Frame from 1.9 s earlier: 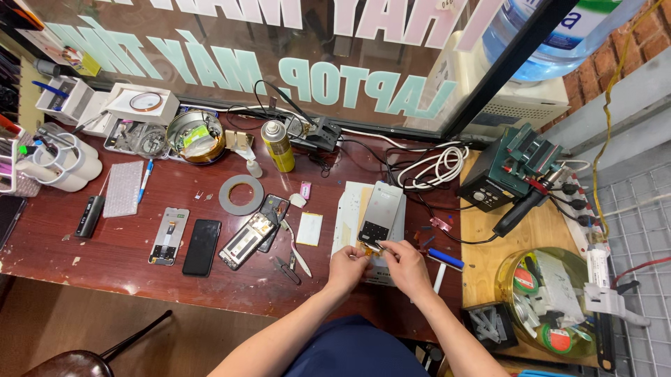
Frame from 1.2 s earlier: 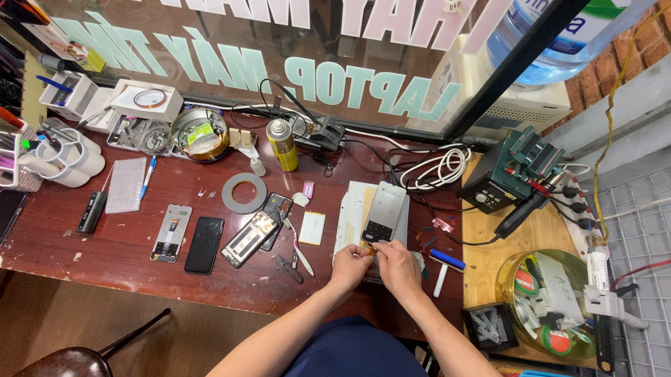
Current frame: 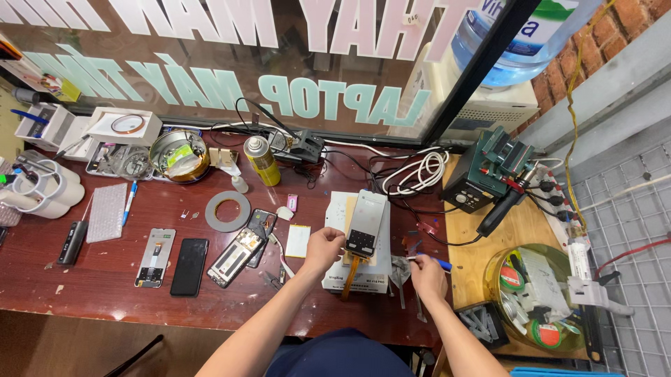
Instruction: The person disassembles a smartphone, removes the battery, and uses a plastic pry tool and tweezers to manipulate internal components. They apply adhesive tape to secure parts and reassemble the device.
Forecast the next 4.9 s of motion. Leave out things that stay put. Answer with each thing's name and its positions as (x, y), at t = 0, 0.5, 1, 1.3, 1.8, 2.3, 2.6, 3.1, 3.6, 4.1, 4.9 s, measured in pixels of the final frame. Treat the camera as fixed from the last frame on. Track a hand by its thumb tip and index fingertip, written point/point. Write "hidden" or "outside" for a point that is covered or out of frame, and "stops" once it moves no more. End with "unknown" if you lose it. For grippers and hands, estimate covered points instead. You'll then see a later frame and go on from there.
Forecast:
silver-backed phone display with orange flex cable: (366, 223) (365, 222) (368, 222) (369, 225) (394, 221) (399, 218) (392, 220) (372, 214) (354, 194) (356, 199) (357, 201)
left hand: (343, 237)/(345, 237) (346, 233)/(347, 229) (347, 236)/(349, 231) (347, 234)/(349, 226) (366, 236)/(336, 207) (354, 227)/(341, 218) (342, 217)/(337, 210) (360, 213)/(369, 216) (348, 207)/(355, 203) (350, 210)/(357, 206) (354, 212)/(361, 208)
right hand: (410, 263)/(415, 257) (374, 228)/(377, 227) (378, 228)/(383, 222) (379, 229)/(384, 224) (407, 228)/(408, 223) (413, 225)/(413, 222) (407, 227)/(406, 223) (389, 219)/(386, 213) (377, 234)/(371, 227) (381, 240)/(375, 233) (384, 236)/(381, 235)

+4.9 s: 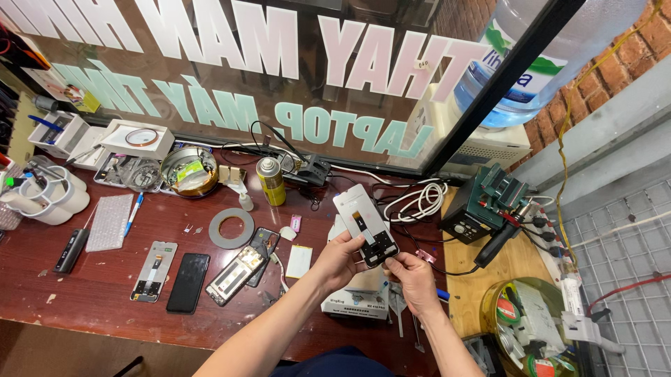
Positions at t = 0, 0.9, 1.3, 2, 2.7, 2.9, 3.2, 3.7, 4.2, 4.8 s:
left hand: (362, 236)/(369, 232) (359, 236)/(366, 234) (360, 237)/(367, 234) (359, 237)/(366, 235) (363, 239)/(370, 235) (367, 248)/(373, 238) (374, 265)/(379, 245) (380, 266)/(381, 250) (376, 264)/(379, 256) (367, 265)/(370, 256)

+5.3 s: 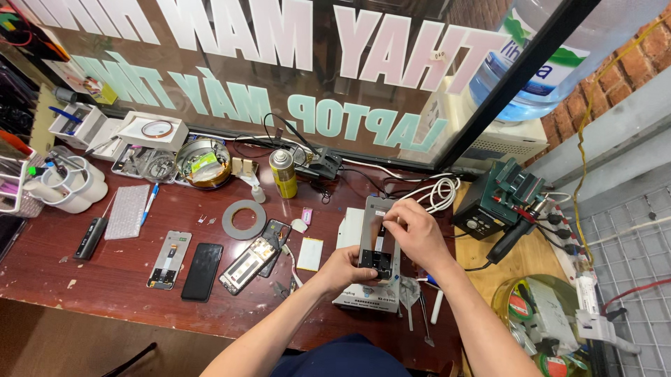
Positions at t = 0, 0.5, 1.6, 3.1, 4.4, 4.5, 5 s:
silver-backed phone display with orange flex cable: (377, 238) (373, 232) (370, 224) (367, 230) (362, 221) stops
left hand: (375, 272)/(379, 261) (372, 270)/(376, 256) (370, 261)/(374, 253) (363, 248)/(370, 250) (368, 258)/(369, 251) stops
right hand: (386, 223)/(387, 217) (385, 247)/(384, 240) (387, 259)/(381, 256) (376, 258)/(381, 237) (383, 254)/(381, 240) (381, 255)/(380, 241) (376, 258)/(377, 244)

